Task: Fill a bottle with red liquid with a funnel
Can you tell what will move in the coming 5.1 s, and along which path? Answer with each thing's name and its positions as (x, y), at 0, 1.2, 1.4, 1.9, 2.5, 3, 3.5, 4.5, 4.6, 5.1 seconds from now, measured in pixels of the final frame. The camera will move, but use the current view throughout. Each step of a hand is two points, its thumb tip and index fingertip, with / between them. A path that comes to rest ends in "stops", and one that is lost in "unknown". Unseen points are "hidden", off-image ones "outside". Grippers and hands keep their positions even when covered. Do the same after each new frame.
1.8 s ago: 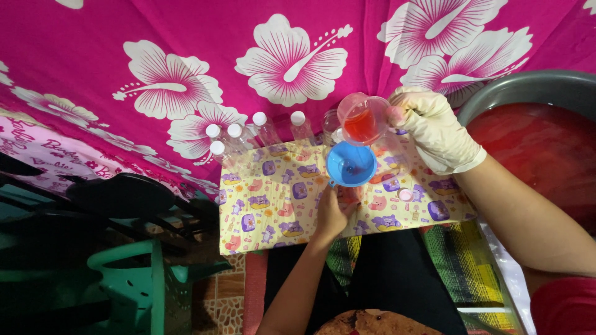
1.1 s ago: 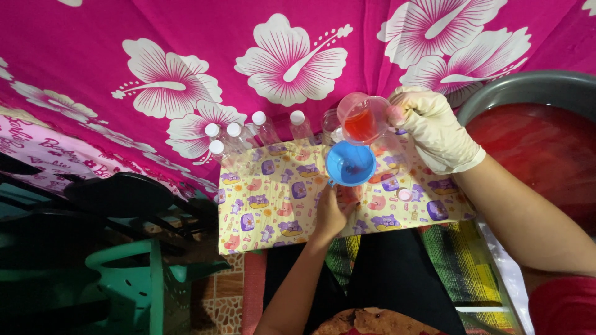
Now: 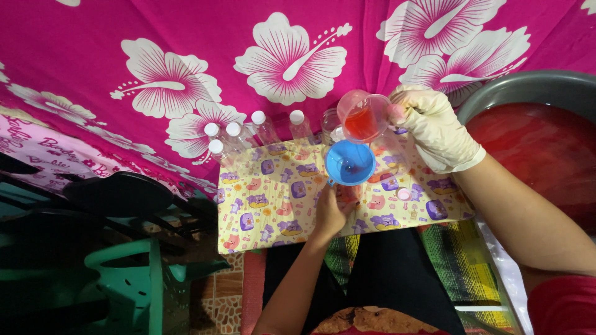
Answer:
translucent pink measuring cup: (362, 116) (363, 116) (363, 118) (362, 119) (363, 117) (352, 79) (349, 88) stops
right hand: (383, 107)/(394, 130) (384, 107)/(394, 131) (384, 108)/(394, 130) (384, 112)/(392, 132) (385, 107)/(394, 129) (384, 64)/(391, 90) (382, 74)/(390, 100) (385, 83)/(387, 102) (382, 83)/(386, 102) (379, 85)/(384, 103)

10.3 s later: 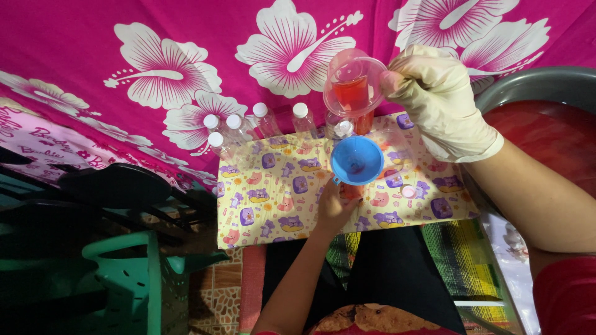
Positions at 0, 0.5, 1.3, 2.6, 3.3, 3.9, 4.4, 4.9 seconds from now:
right hand: (389, 79)/(388, 95) (388, 79)/(388, 94) (390, 79)/(388, 94) (390, 80)/(387, 95) (386, 79)/(385, 94) (387, 82)/(384, 93) (395, 91)/(384, 97) (387, 83)/(384, 97)

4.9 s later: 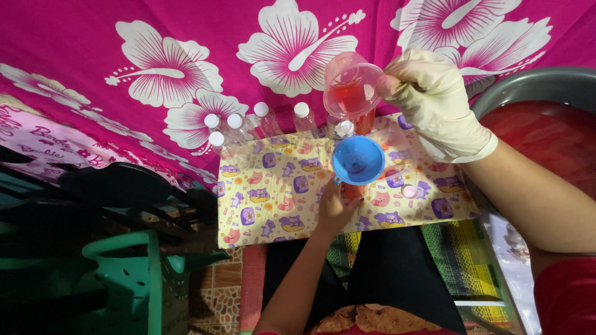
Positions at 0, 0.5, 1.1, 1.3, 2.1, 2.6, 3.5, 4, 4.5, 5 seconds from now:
right hand: (387, 83)/(384, 97) (398, 87)/(387, 97) (386, 79)/(387, 95) (388, 78)/(390, 97) (393, 80)/(389, 96) (390, 79)/(388, 93) (390, 80)/(388, 94) (390, 81)/(388, 94) (391, 80)/(389, 92) (398, 75)/(397, 94)

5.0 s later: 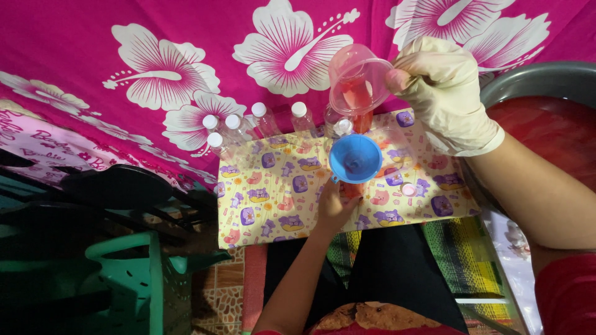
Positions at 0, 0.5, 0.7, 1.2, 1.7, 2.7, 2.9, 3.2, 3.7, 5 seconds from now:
right hand: (392, 74)/(393, 93) (389, 77)/(388, 90) (388, 78)/(387, 90) (385, 79)/(385, 91) (385, 77)/(385, 88) (383, 80)/(384, 86) (384, 77)/(383, 86) (383, 78)/(382, 86) (384, 78)/(386, 88) (383, 78)/(386, 83)

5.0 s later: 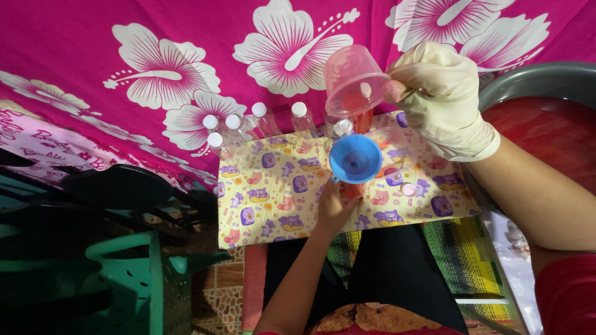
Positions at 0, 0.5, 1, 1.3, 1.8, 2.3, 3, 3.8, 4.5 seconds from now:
translucent pink measuring cup: (356, 81) (358, 80) (358, 80) (357, 81) (357, 81) (359, 82) (360, 94) (358, 109) (358, 114)
right hand: (383, 79)/(386, 84) (384, 84)/(391, 87) (384, 84)/(391, 87) (382, 89)/(386, 88) (384, 88)/(387, 90) (387, 92)/(394, 91) (409, 91)/(400, 101) (394, 122)/(398, 123) (398, 122)/(399, 115)

